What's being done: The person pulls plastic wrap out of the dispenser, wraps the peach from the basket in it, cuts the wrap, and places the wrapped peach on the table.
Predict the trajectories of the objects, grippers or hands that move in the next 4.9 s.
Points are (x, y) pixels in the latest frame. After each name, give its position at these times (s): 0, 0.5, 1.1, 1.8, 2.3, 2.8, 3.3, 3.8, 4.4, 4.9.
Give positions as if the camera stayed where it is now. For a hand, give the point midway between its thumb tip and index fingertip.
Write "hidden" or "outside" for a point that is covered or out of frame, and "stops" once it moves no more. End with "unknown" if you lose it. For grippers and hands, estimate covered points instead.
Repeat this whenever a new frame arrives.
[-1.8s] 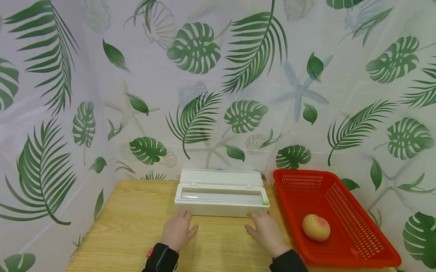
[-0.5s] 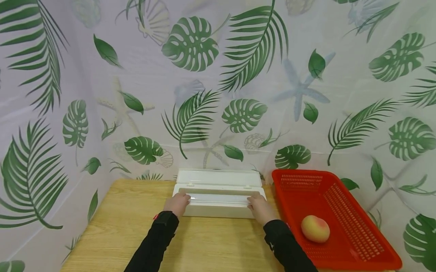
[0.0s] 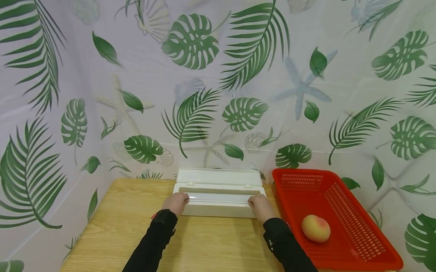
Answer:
clear plastic wrap: (219, 200) (218, 199) (219, 197) (219, 193) (219, 190) (219, 189) (219, 188) (220, 187) (220, 185) (220, 181)
left hand: (198, 196) (196, 195) (195, 191) (195, 184) (195, 180) (194, 177) (194, 176) (193, 180) (190, 174) (189, 169)
right hand: (253, 198) (254, 197) (255, 193) (257, 186) (257, 182) (258, 178) (258, 177) (261, 184) (263, 176) (266, 170)

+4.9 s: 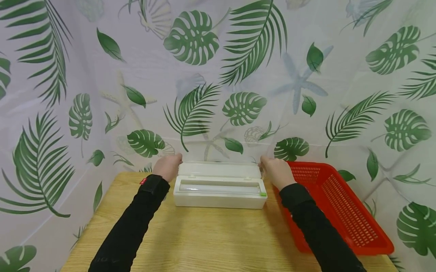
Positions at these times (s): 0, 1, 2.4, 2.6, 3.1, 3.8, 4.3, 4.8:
clear plastic wrap: (221, 172) (221, 168) (218, 169) (217, 172) (216, 185) (220, 203) (222, 214) (223, 221)
left hand: (190, 162) (187, 151) (185, 153) (186, 155) (186, 169) (173, 203) (176, 221) (174, 232)
right hand: (264, 162) (269, 154) (265, 160) (261, 164) (260, 184) (283, 213) (289, 226) (292, 238)

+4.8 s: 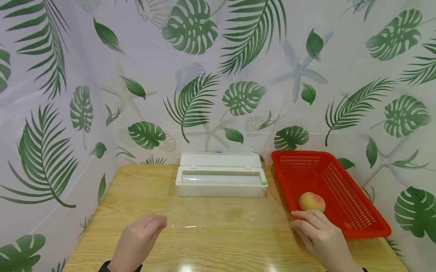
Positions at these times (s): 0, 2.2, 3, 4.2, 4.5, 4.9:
clear plastic wrap: (225, 208) (221, 221) (222, 223) (222, 227) stops
left hand: (177, 219) (192, 262) (188, 269) (187, 261) (192, 253) (197, 245)
right hand: (292, 223) (269, 267) (272, 269) (270, 264) (264, 254) (263, 237)

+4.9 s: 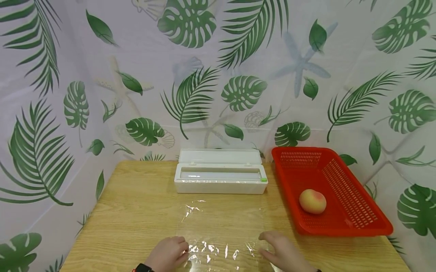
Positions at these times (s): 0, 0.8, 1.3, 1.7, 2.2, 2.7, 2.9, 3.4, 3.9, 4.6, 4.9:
right hand: (263, 236) (280, 202) (296, 192) (304, 185) (306, 179) (305, 180) (304, 182) (307, 190) stops

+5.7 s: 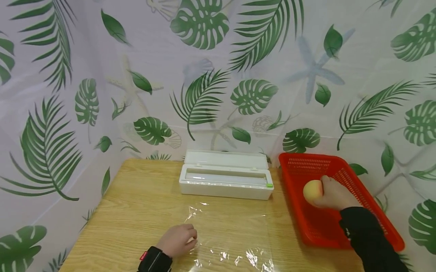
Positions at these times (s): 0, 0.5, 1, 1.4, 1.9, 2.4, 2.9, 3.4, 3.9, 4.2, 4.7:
yellow and pink peach: (315, 193) (303, 192) (278, 199) (255, 208) (232, 226) (221, 238) (219, 242) stops
left hand: (204, 232) (205, 232) (206, 234) (208, 235) (209, 237) (209, 239) (209, 240) (209, 242) (210, 245) (209, 247) (207, 260)
right hand: (314, 189) (304, 187) (281, 194) (260, 204) (240, 218) (229, 229) (226, 232) (224, 231) (226, 231) (234, 231) (248, 254)

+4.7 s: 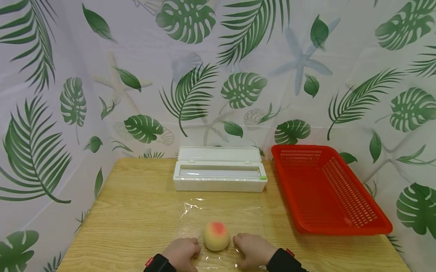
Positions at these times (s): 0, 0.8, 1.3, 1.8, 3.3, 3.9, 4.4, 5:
clear plastic wrap: (221, 218) (221, 218) (221, 220) (222, 220) (224, 222) (224, 223) (227, 224) (231, 227)
left hand: (204, 255) (199, 253) (200, 245) (203, 238) (224, 233) (225, 229) (225, 224) (224, 217)
right hand: (243, 246) (246, 252) (247, 245) (248, 238) (247, 236) (249, 237) (244, 232) (225, 250)

